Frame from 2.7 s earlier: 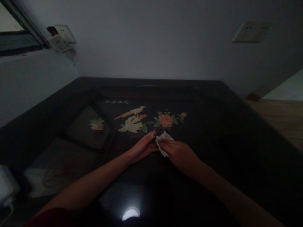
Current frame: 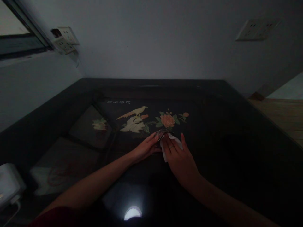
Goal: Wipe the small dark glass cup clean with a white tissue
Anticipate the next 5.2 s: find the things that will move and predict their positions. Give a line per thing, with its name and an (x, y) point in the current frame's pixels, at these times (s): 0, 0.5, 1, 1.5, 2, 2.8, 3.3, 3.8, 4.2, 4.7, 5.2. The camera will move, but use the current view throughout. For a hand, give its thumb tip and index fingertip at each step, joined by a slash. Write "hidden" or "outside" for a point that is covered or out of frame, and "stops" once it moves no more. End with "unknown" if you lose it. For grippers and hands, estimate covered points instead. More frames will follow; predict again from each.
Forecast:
right hand: (168, 150)/(162, 138) (169, 151)/(156, 144) (169, 150)/(162, 141) (166, 152)/(157, 142) (168, 150)/(158, 144) (168, 151)/(156, 143) (168, 150)/(161, 139) (168, 154)/(158, 145) (169, 150)/(159, 142) stops

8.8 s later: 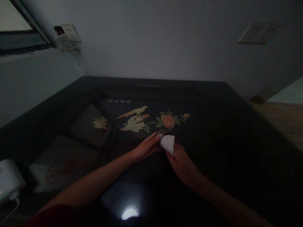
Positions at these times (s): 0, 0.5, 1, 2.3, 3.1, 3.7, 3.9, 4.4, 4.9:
small dark glass cup: (165, 136) (164, 135) (165, 136) (164, 135) (163, 134) (163, 134) (163, 134) (159, 138) (152, 136)
white tissue: (168, 144) (166, 142) (167, 145) (166, 142) (167, 141) (169, 141) (167, 140) (177, 143) (179, 137)
left hand: (160, 136)/(164, 134) (160, 137)/(165, 133) (161, 138)/(165, 134) (158, 135)/(164, 133) (159, 135)/(164, 133) (159, 136)/(164, 133) (158, 135)/(164, 133) (155, 135)/(161, 132) (141, 127)/(158, 132)
right hand: (167, 150)/(159, 145) (168, 150)/(161, 139) (166, 151)/(160, 146) (168, 151)/(158, 144) (171, 151)/(158, 141) (171, 147)/(160, 138) (169, 149)/(157, 140) (179, 150)/(170, 141) (179, 139)/(178, 135)

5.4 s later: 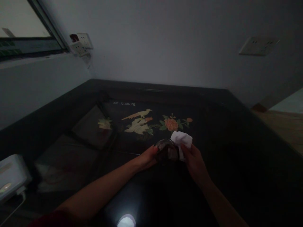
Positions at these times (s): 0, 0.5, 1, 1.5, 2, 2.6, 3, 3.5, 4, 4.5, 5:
small dark glass cup: (167, 151) (164, 144) (168, 154) (175, 148) (173, 147) (171, 149) (173, 150) (171, 154) (172, 154) (166, 152) (173, 156)
white tissue: (182, 143) (173, 135) (173, 137) (155, 137) (160, 142) (159, 144) (163, 144) (163, 147) (167, 147) (163, 139) (174, 148)
left hand: (157, 147)/(172, 146) (157, 146)/(164, 136) (169, 165)/(175, 147) (161, 141)/(156, 128) (165, 147)/(163, 138) (153, 138)/(162, 129) (166, 147)/(169, 137) (165, 148)/(167, 135) (169, 155)/(173, 141) (161, 138)/(167, 142) (170, 153)/(180, 144)
right hand: (181, 144)/(177, 140) (189, 141)/(190, 139) (179, 148)/(169, 147) (184, 145)/(177, 138) (182, 144)/(175, 142) (176, 150)/(174, 143) (175, 150)/(172, 143) (170, 155)/(170, 143) (168, 157)/(166, 147) (164, 163)/(167, 146) (165, 160)/(167, 147)

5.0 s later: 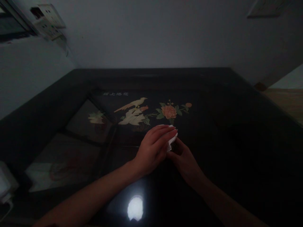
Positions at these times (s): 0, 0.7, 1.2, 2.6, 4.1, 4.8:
small dark glass cup: (172, 147) (165, 142) hidden (168, 143) (165, 142) (171, 145)
white tissue: (172, 139) (159, 127) (171, 140) (162, 139) (160, 128) (167, 141)
left hand: (167, 144)/(180, 132) (156, 127)/(164, 132) (169, 146)/(177, 134) (161, 134)/(168, 128) (155, 127)/(163, 132) (164, 140)/(174, 132)

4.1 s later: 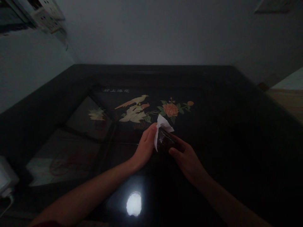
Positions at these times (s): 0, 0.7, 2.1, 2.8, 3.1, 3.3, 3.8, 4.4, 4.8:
small dark glass cup: (167, 141) (173, 143) (162, 118) (165, 119) (163, 118) (168, 119) stops
white tissue: (162, 126) (169, 139) hidden (157, 110) (156, 107) (161, 118) (159, 115) (157, 114) (159, 115)
left hand: (157, 125)/(165, 130) (167, 138)/(176, 131) unknown
right hand: (166, 149)/(165, 135) (167, 147)/(165, 135) (163, 125)/(162, 111) stops

